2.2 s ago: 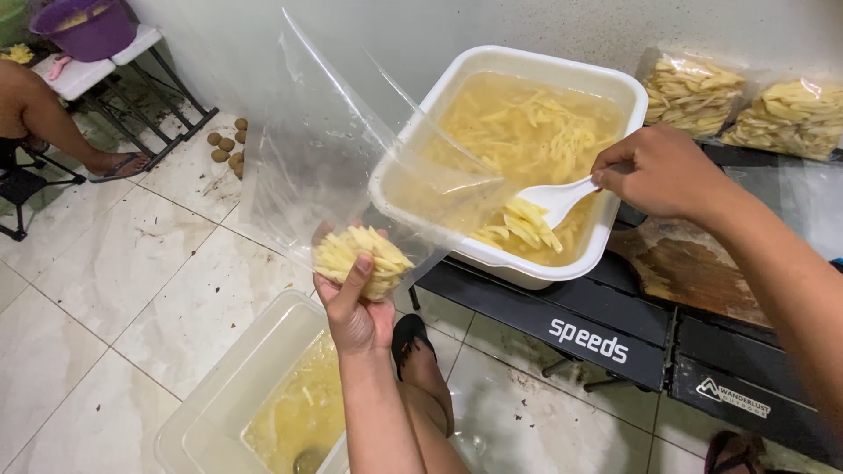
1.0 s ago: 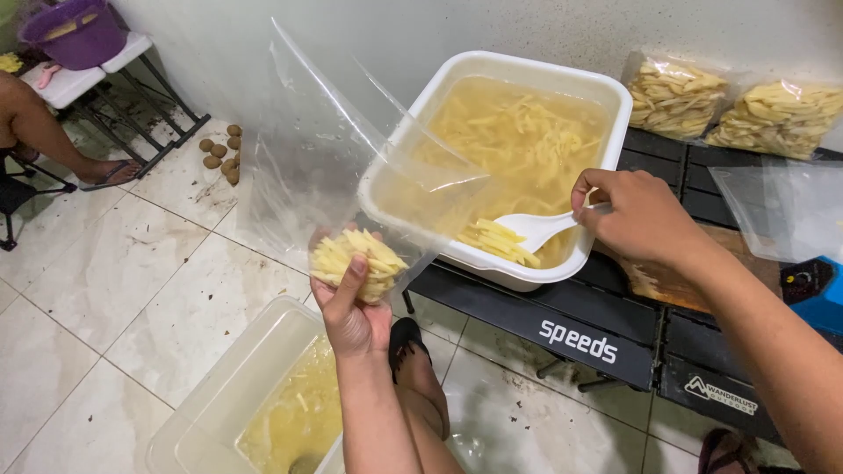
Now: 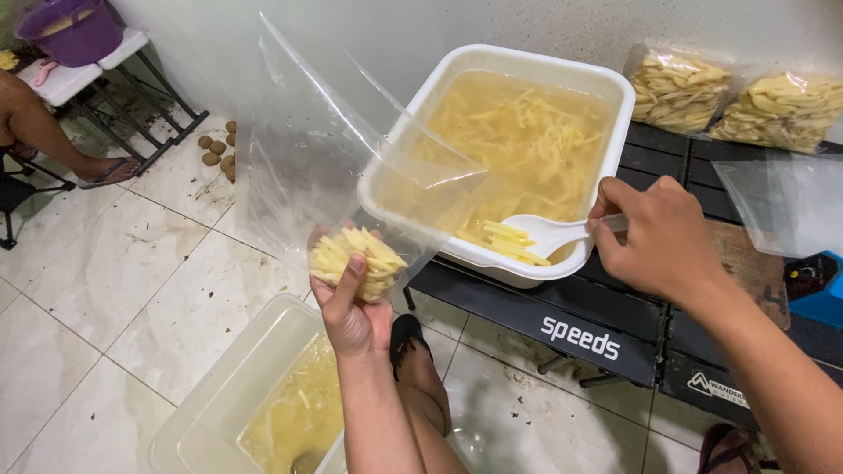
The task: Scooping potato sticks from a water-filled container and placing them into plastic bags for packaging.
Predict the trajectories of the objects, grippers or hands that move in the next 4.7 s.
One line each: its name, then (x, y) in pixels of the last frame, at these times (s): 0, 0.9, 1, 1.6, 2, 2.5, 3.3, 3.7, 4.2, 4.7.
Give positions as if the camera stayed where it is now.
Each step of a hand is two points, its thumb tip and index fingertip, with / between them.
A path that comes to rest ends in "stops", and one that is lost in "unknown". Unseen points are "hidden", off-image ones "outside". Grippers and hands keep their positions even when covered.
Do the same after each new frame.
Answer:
clear plastic bag partly filled with potato sticks: (350, 194) (368, 182) (369, 182) (364, 183) (364, 183) (371, 184) (382, 187) (379, 187) (421, 186) (562, 292)
white plastic spoon: (561, 233) (563, 237) (563, 234) (566, 225) (577, 208) (554, 228) (565, 222) (566, 224) (611, 200) outside
spoonful of potato sticks: (510, 241) (509, 240) (511, 238) (517, 229) (523, 213) (502, 236) (516, 243) (514, 243) (555, 215) (755, 242)
left hand: (361, 261)/(324, 225) (378, 250)/(339, 219) (377, 250)/(338, 219) (375, 251)/(337, 222) (375, 250)/(339, 221) (380, 251)/(344, 220) (392, 255)/(359, 223) (392, 254)/(355, 221) (414, 251)/(373, 215) (535, 345)/(486, 264)
right hand: (602, 223)/(603, 222) (602, 234)/(609, 238) (603, 231)/(609, 235) (604, 221)/(609, 225) (614, 203)/(623, 208) (589, 225)/(591, 222) (600, 206)/(604, 209) (599, 210)/(606, 211) (645, 192)/(651, 199) outside

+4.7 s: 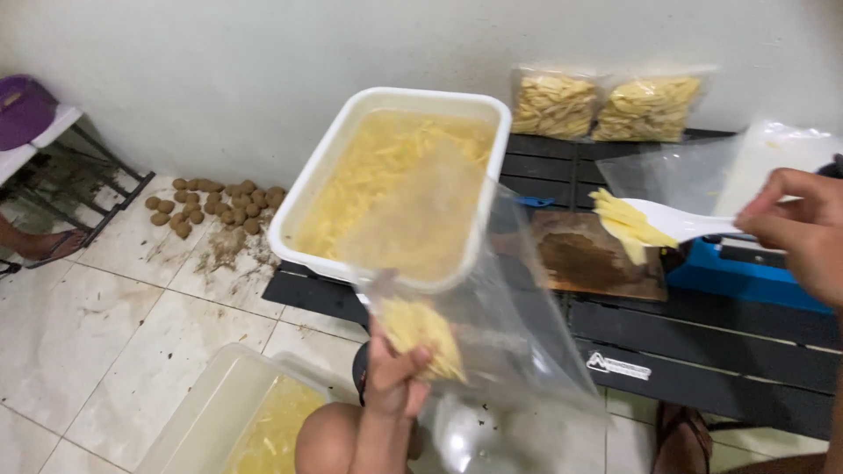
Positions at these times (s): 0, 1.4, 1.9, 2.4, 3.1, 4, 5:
clear plastic bag partly filled with potato sticks: (454, 296) (623, 307) (628, 306) (627, 305) (619, 306) (622, 314) (622, 314)
white plastic spoon: (695, 225) (821, 319) (777, 317) (679, 310) (653, 302) (637, 309) (659, 310)
spoonful of potato sticks: (627, 224) (720, 316) (684, 317) (605, 304) (579, 302) (567, 304) (584, 308)
left hand: (430, 349)/(391, 282) (579, 345)/(536, 282) (591, 348)/(544, 281) (605, 355)/(561, 288) (578, 329)/(553, 292) (565, 315)/(554, 291) (542, 324)/(553, 293)
right hand: (734, 215)/(745, 223) outside (818, 308)/(837, 321) (729, 305)/(713, 322) (690, 296)/(688, 307) (678, 308)/(665, 310) (700, 308)/(690, 312)

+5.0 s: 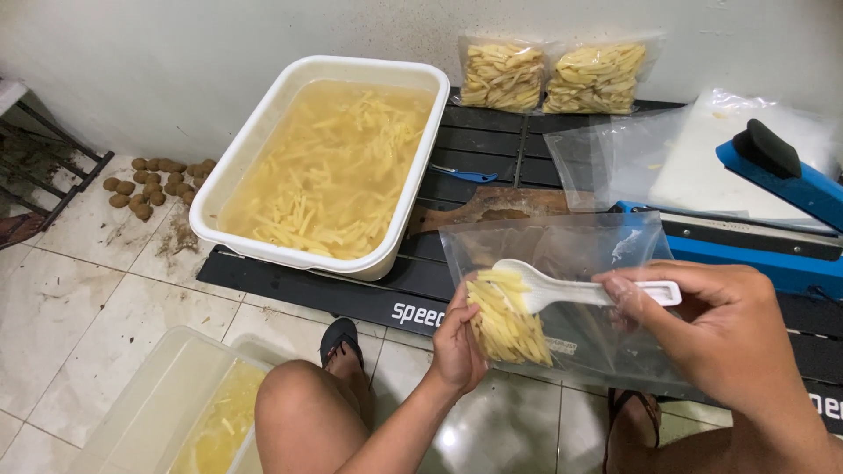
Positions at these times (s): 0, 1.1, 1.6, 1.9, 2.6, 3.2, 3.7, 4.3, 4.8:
clear plastic bag partly filled with potato sticks: (553, 295) (549, 297) (547, 294) (548, 282) (550, 280) (546, 280) (534, 268) (246, 233) (180, 239)
white plastic spoon: (572, 291) (579, 298) (586, 295) (613, 296) (612, 313) (606, 318) (600, 250) (594, 189) (413, 104)
left hand: (474, 306)/(489, 275) (508, 325)/(495, 281) (507, 328)/(492, 279) (504, 322)/(486, 275) (506, 327)/(485, 274) (500, 322)/(497, 272) (496, 326)/(491, 267) (230, 287)/(223, 243) (161, 298)/(167, 274)
right hand: (608, 288)/(602, 293) (614, 296)/(613, 297) (617, 295)/(622, 295) (658, 287)/(649, 296) (661, 307)/(642, 307) (671, 317)/(646, 309) unknown

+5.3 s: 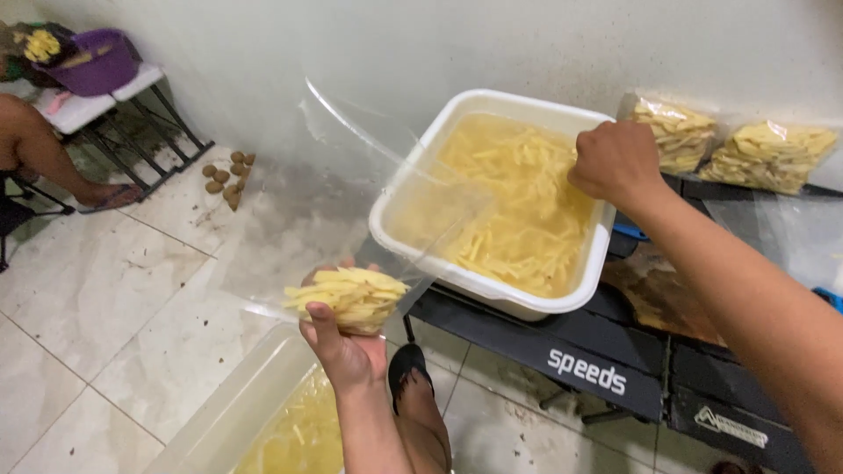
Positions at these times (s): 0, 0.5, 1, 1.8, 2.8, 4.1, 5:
clear plastic bag partly filled with potato sticks: (342, 226) (365, 219) (359, 222) (338, 224) (315, 228) (356, 217) (345, 219)
white plastic spoon: (572, 171) (544, 198) (562, 197) (501, 207) (450, 211) (510, 231) (474, 222)
left hand: (305, 301)/(321, 273) (329, 288)/(341, 271) (333, 287)/(348, 270) (313, 290)/(334, 276) (284, 302)/(315, 276) (319, 286)/(348, 269) (308, 286)/(338, 271)
right hand: (591, 162)/(601, 164) (581, 188)/(568, 201) (607, 181)/(601, 196) (539, 199)/(533, 205) (485, 207)/(476, 217) (543, 220)/(546, 222) (501, 211)/(503, 216)

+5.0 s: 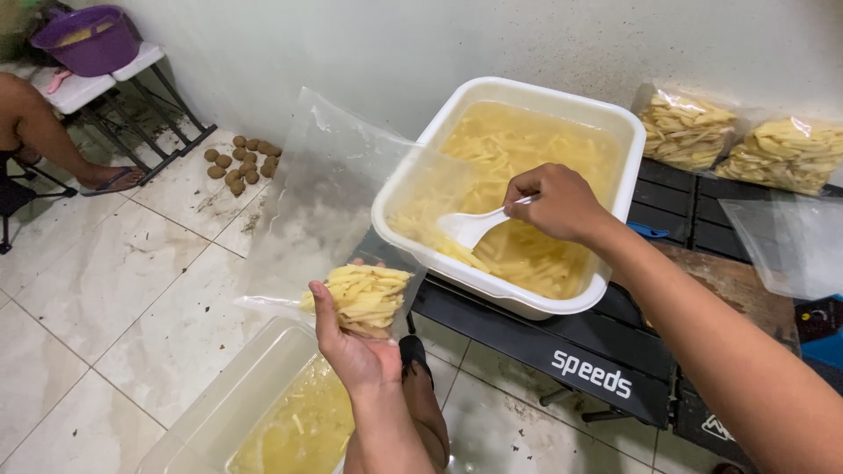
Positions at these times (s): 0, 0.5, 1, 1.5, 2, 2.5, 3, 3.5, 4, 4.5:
clear plastic bag partly filled with potato sticks: (349, 217) (342, 221) (349, 218) (354, 219) (357, 217) (364, 220) stops
white plastic spoon: (482, 222) (506, 201) (508, 240) (532, 233) (564, 233) (579, 235) (565, 257) (577, 249) (550, 250) (577, 216)
left hand: (310, 287)/(341, 270) (299, 293)/(334, 275) (310, 289)/(341, 270) (315, 290)/(347, 271) (322, 289)/(356, 266) (325, 290)/(360, 266) (327, 288)/(366, 264) stops
right hand: (511, 211)/(513, 217) (544, 191)/(540, 199) (534, 234)/(537, 237) (563, 220)/(561, 227) (594, 217)/(594, 225) (621, 217)/(614, 218) (594, 242)/(590, 248) (616, 233)/(610, 242) (583, 239)/(577, 245) (650, 216)/(638, 234)

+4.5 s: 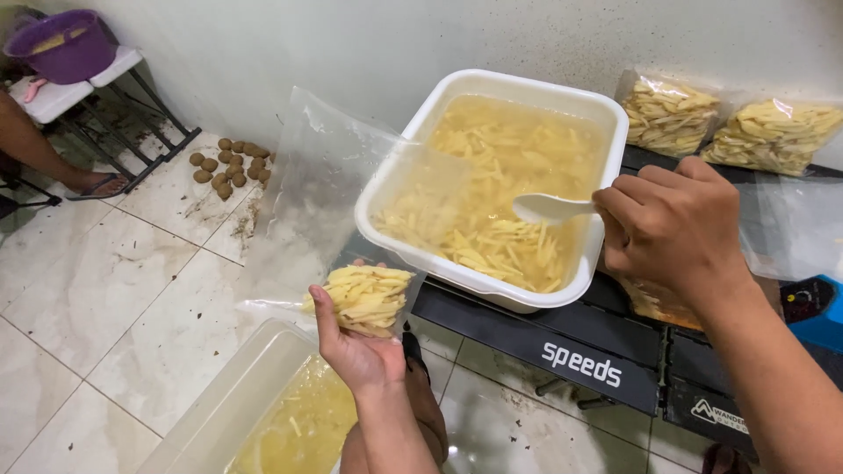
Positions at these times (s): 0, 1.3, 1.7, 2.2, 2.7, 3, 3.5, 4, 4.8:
white plastic spoon: (560, 208) (516, 230) (560, 233) (537, 231) (544, 252) (527, 246) (513, 240) (496, 234) (538, 219)
right hand: (632, 204)/(621, 223) (555, 220)/(547, 230) (599, 217)/(595, 221) (582, 206)/(581, 218) (575, 238)/(575, 242) (564, 230)/(563, 240) (550, 233)/(551, 230) (524, 225)/(526, 235) (581, 209)/(577, 220)

